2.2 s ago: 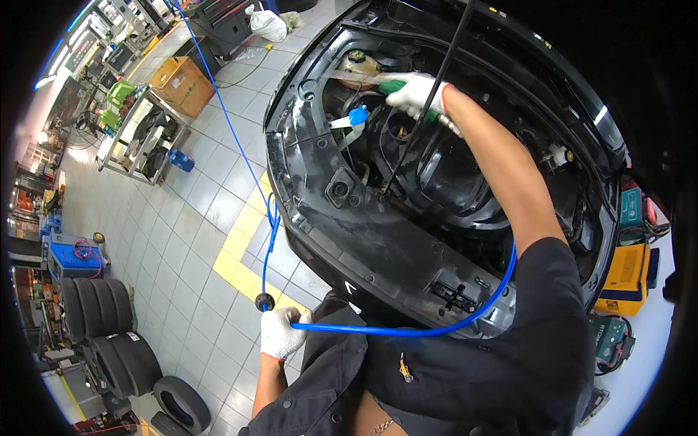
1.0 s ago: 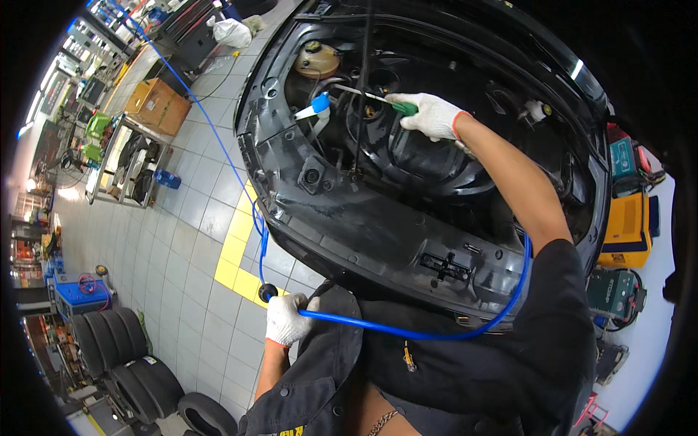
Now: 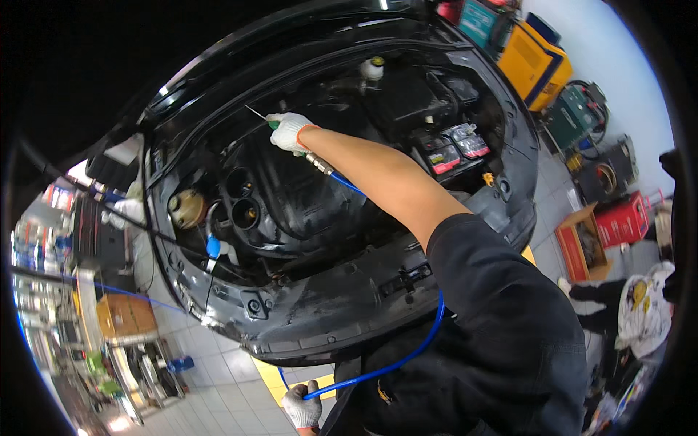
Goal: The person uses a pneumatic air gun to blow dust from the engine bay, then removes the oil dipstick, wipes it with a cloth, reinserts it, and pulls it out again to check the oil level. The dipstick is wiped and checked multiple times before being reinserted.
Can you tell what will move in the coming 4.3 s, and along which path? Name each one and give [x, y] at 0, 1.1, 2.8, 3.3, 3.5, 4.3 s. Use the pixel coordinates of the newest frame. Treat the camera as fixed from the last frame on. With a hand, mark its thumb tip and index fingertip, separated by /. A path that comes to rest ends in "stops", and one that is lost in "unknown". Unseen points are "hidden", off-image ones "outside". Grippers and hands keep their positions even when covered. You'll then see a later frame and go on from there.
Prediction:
green air blow gun: [274, 124] [269, 59] [331, 220] [401, 151] [436, 166] [465, 113]
blue air hose: [365, 377] [377, 351] [420, 367] [413, 375] [408, 375] [416, 362]
left hand: [314, 382]/[311, 397] [346, 387]/[348, 404] [372, 377]/[362, 385] [362, 374]/[351, 380] [365, 372]/[354, 378] [359, 365]/[348, 374]
right hand: [278, 138]/[270, 118] [262, 66]/[259, 59] [356, 220]/[320, 214] [419, 178]/[387, 163] [455, 188]/[424, 174] [462, 121]/[459, 101]

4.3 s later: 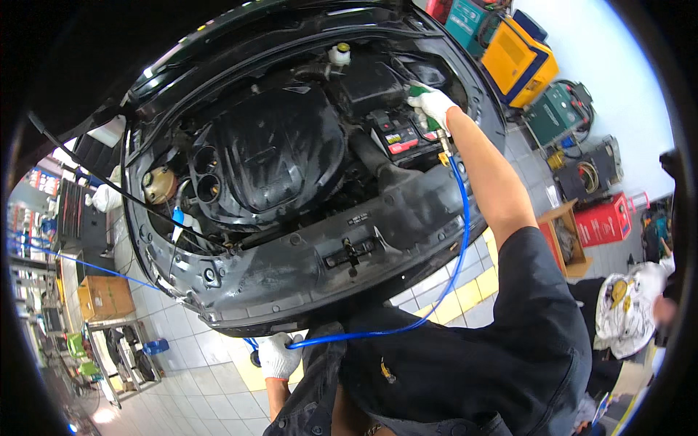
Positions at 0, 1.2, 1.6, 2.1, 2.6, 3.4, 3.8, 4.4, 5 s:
green air blow gun: [418, 93] [255, 357] [125, 286] [45, 246] [41, 290] [49, 260] [59, 244] [58, 255] [58, 255]
blue air hose: [354, 336] [316, 325] [272, 345] [196, 330] [125, 308] [123, 273] [139, 270] stops
left hand: [301, 336]/[291, 345] [244, 376]/[244, 378] [195, 400]/[198, 403] [134, 375]/[133, 373] [115, 367]/[118, 369] [111, 351]/[117, 356] [98, 339]/[103, 344] [100, 337]/[106, 341] [116, 371]/[124, 379]
right hand: [413, 100]/[414, 82] [282, 357]/[270, 307] [137, 267]/[136, 254] [49, 235]/[50, 229] [41, 279]/[44, 277] [55, 258]/[55, 253] [63, 241]/[65, 236] [78, 278]/[76, 271] [88, 339]/[89, 334]

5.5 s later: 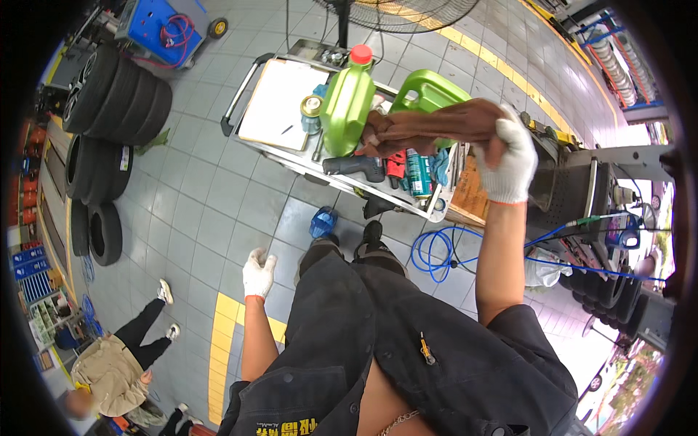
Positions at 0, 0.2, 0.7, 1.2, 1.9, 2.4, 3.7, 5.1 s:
brown cloth: [436, 126] [532, 215] outside outside outside outside outside [247, 435]
left hand: [273, 253]/[264, 246] [294, 206]/[292, 195] [357, 434]/[376, 427] outside outside outside outside outside
right hand: [502, 129]/[487, 111] [617, 262]/[617, 220] outside outside outside outside outside outside

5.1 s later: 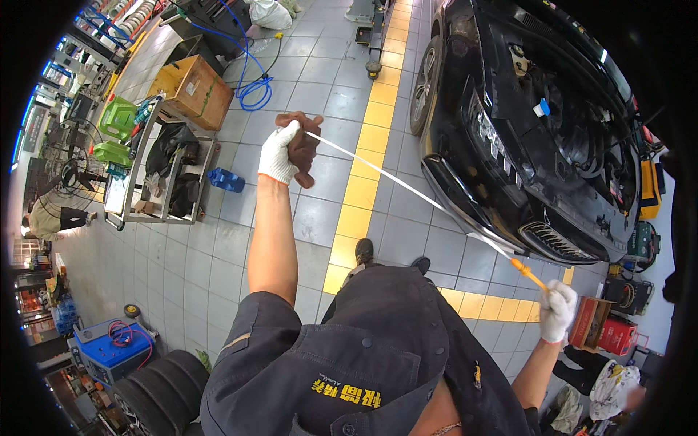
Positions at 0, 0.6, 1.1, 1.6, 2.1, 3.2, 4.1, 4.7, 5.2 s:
brown cloth: [302, 145] [352, 187] [364, 156] [382, 188] [407, 161] [346, 148] [381, 129] [319, 131] [429, 168]
oil dipstick with yellow handle: [420, 196] [467, 213] [488, 226] [532, 251] [509, 242] [567, 220] [478, 186] [563, 242] [473, 164]
left hand: [295, 124]/[305, 124] [341, 141]/[342, 143] [368, 145]/[368, 160] [360, 154]/[366, 134] [412, 168]/[416, 165] [332, 119]/[341, 123] [371, 112]/[376, 85] [311, 97]/[317, 101] [439, 137]/[445, 145]
right hand: [553, 296]/[548, 293] [609, 327]/[604, 333] [616, 296]/[612, 302] [602, 298]/[601, 308] [600, 319]/[597, 327] [629, 333]/[621, 342] [582, 306]/[578, 316] [600, 310]/[594, 319] [560, 265]/[556, 272]

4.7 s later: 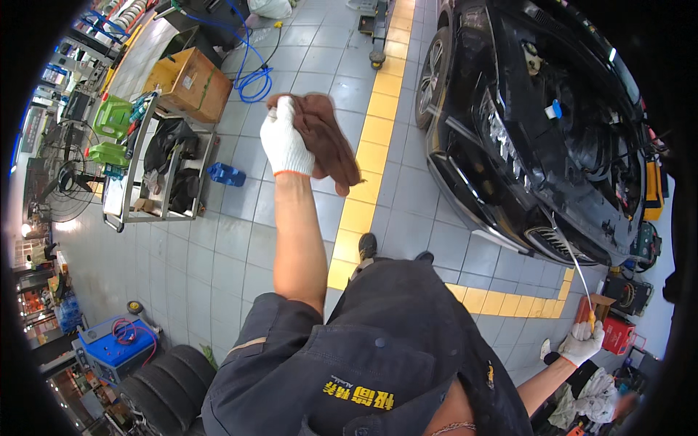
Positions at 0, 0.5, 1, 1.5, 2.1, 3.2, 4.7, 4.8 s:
brown cloth: [325, 140] [446, 187] [462, 136] [575, 127] [579, 174] [562, 162] [519, 109] [516, 110]
oil dipstick with yellow handle: [569, 251] [487, 174] [491, 168] [544, 158] [615, 208] [594, 156] hidden hidden
left hand: [317, 102]/[323, 105] [460, 156]/[464, 162] [481, 145]/[483, 159] [578, 116]/[578, 132] [597, 146]/[595, 153] [566, 126]/[566, 135] [506, 68]/[501, 71] [503, 67]/[498, 68]
right hand: [601, 322]/[594, 330] [565, 276]/[561, 283] [589, 291]/[585, 289] [619, 315]/[616, 301] [635, 305]/[628, 310] [621, 172]/[622, 176] [555, 114]/[552, 117] [554, 114]/[551, 117]

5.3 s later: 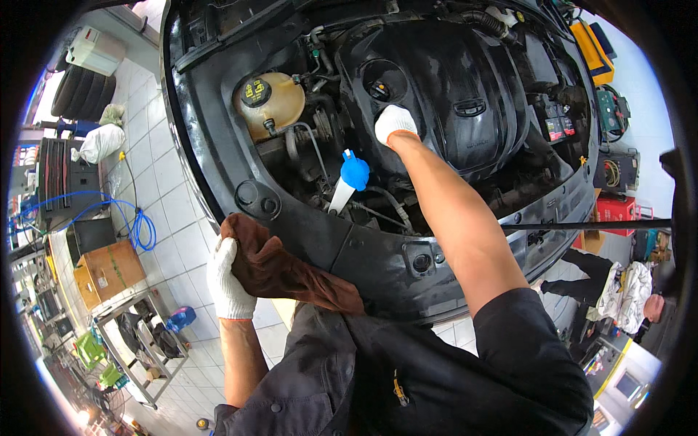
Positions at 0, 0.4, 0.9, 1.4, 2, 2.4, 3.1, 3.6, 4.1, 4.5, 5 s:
brown cloth: [284, 269] [283, 283] [272, 363] [236, 375] [193, 395] [172, 400] [170, 435] stops
oil dipstick with yellow handle: hidden hidden hidden [520, 275] [270, 356] [203, 391] [221, 393] [224, 390] [230, 390] [224, 393] [220, 389]
left hand: [226, 241]/[233, 226] [227, 265]/[235, 239] [225, 374]/[224, 343] [216, 377]/[224, 352] [174, 388]/[182, 381] [159, 392]/[164, 394] outside outside stops
right hand: [384, 117]/[385, 118] [383, 116]/[385, 118] [383, 112]/[379, 114] [585, 323]/[577, 300] outside outside outside/[381, 426] outside/[400, 429] outside/[418, 432] outside outside

